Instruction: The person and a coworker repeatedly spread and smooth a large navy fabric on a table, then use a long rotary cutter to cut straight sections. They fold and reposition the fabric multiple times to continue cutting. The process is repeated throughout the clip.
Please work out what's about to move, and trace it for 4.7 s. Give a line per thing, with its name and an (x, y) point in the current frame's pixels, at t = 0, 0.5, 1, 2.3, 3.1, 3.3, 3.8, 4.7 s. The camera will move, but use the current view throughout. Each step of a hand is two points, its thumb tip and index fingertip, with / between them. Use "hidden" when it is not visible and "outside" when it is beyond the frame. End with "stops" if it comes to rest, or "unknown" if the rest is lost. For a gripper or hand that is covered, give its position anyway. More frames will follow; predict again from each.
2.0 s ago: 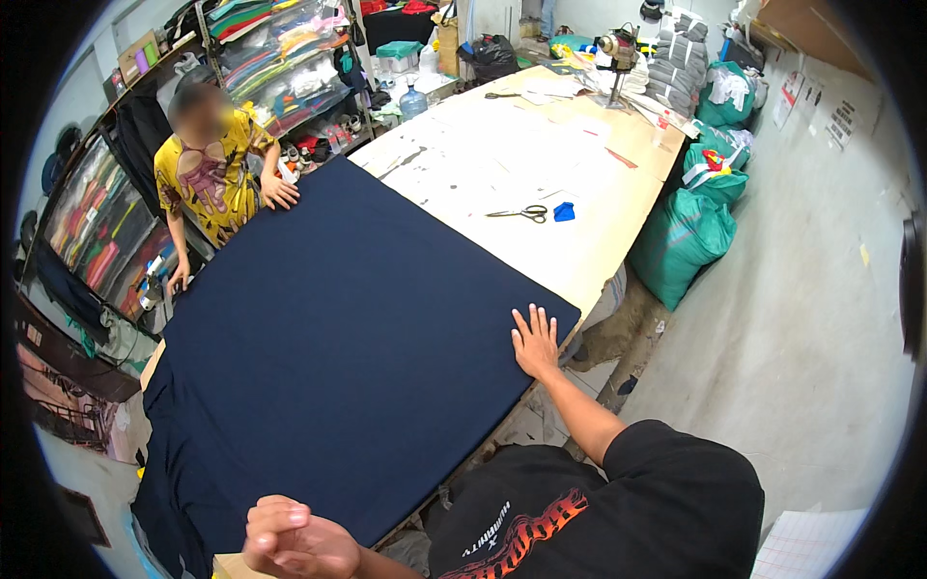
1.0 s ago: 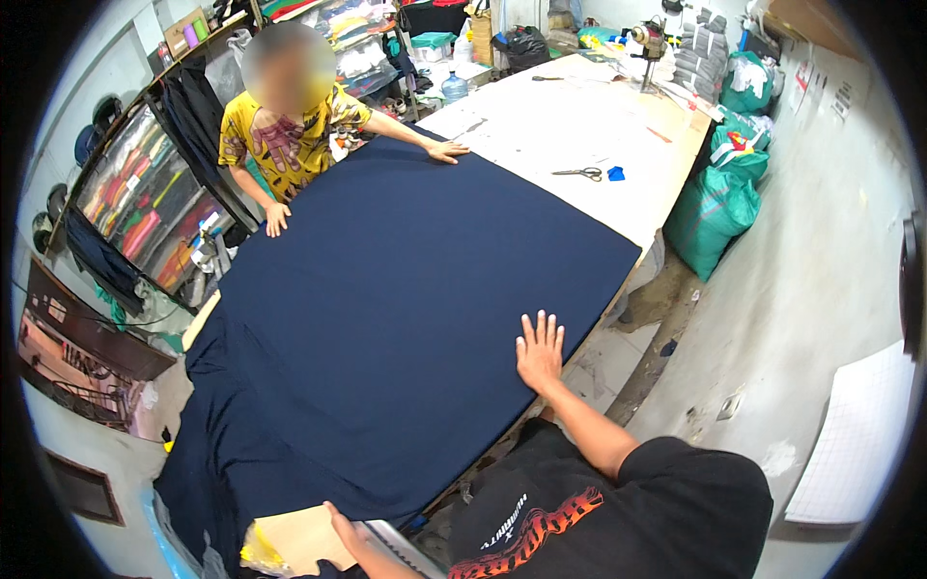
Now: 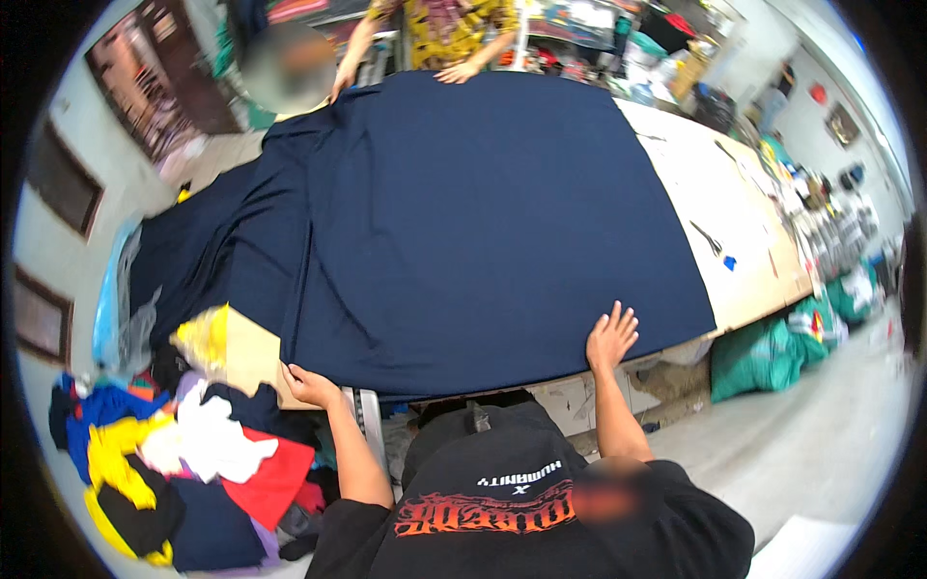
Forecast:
large navy fabric: (456, 239) (439, 244) (411, 244) (458, 233) stops
left hand: (290, 367)/(282, 365) (300, 395)/(297, 394) (305, 401)/(316, 404) outside/(691, 515) (523, 328)/(532, 344) (449, 339)/(468, 364) (383, 347)/(406, 361) (318, 360)/(315, 357)

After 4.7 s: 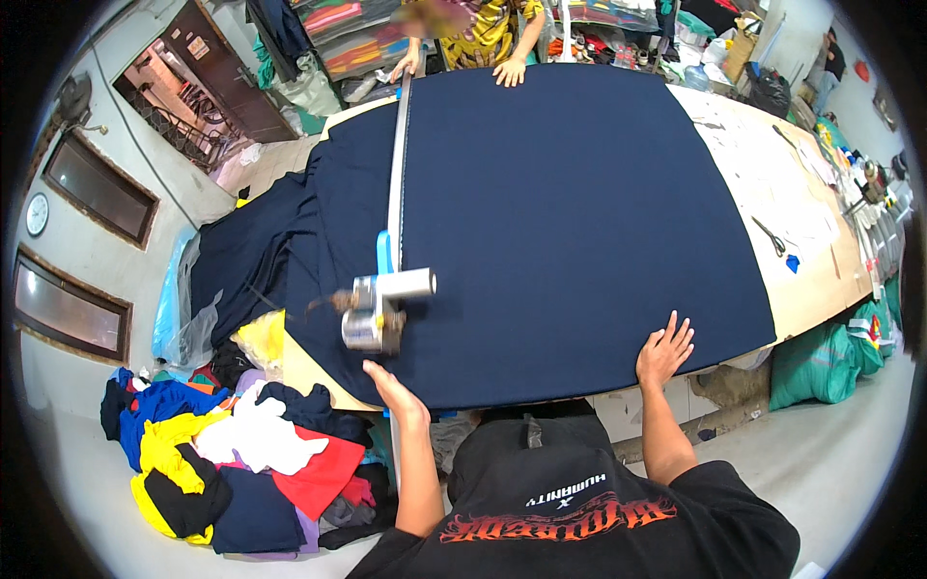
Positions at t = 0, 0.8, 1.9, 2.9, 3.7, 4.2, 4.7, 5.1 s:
large navy fabric: (521, 246) (521, 246) (521, 246) (521, 246) (417, 222) (441, 210) (522, 182) (551, 197)
rotary fabric cutter with blue handle: (380, 311) (374, 278) (399, 55) stops
long aluminium cutter rail: (395, 239) (395, 239) (400, 261) (400, 371) stops
left hand: (367, 368)/(367, 362) (373, 312)/(375, 305) (394, 467)/(409, 473) (373, 426)/(375, 431) (375, 329)/(384, 333) (556, 347)/(567, 349) (490, 263)/(505, 270) (582, 261)/(599, 272)

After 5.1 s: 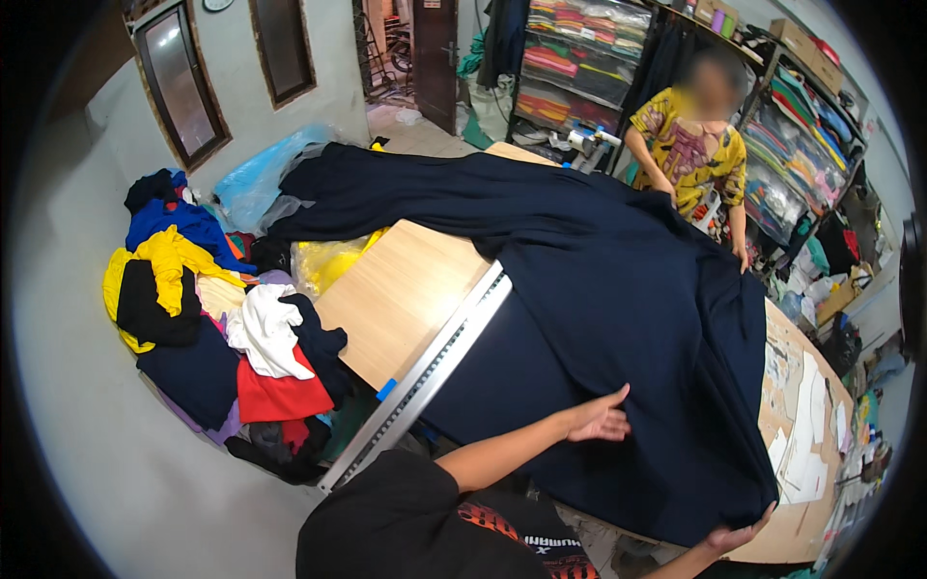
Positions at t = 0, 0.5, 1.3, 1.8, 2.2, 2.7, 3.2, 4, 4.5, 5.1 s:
large navy fabric: (623, 333) (664, 331) (670, 367) (652, 381) (669, 385) (667, 399) (659, 394) stops
left hand: (626, 390)/(627, 410) (628, 399)/(605, 394) (559, 373)/(571, 374) (500, 406)/(504, 404) (532, 365)/(531, 366) (475, 411)/(472, 412) (461, 411)/(453, 411) (455, 416)/(445, 424) (457, 412)/(453, 430) (450, 414)/(445, 426)
right hand: (770, 510)/(763, 491) (785, 525)/(787, 505) (733, 517)/(738, 517) (691, 535)/(696, 537) (744, 523)/(739, 525) (738, 535)/(735, 538) (716, 538)/(713, 544) stops

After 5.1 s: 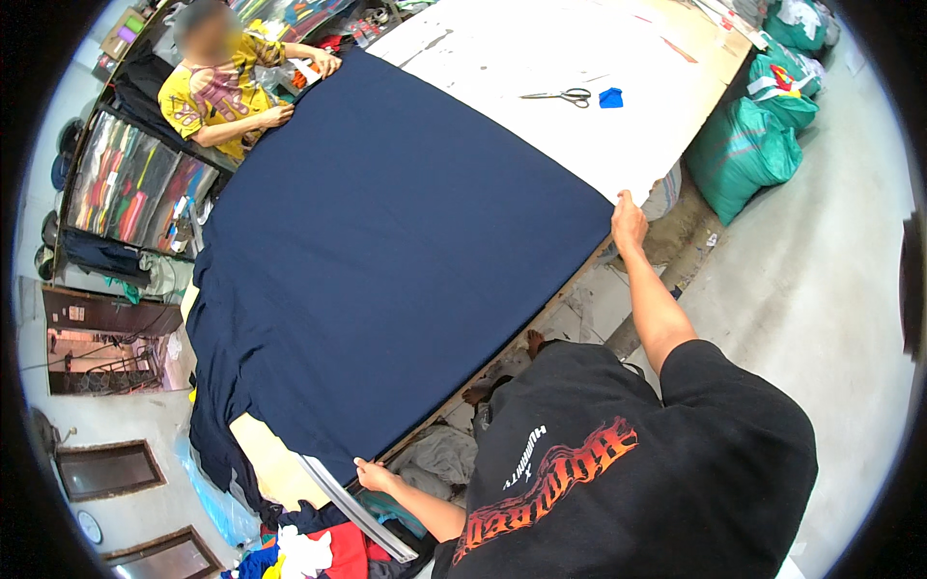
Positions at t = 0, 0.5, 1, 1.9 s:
large navy fabric: (384, 246) (375, 255) (375, 255) (338, 295)
left hand: (354, 462)/(369, 463) (354, 423)/(345, 421) (401, 379)/(378, 373) (272, 432)/(283, 426)
right hand: (616, 196)/(616, 192) (539, 229)/(530, 210) (593, 175)/(603, 158) (478, 288)/(482, 259)

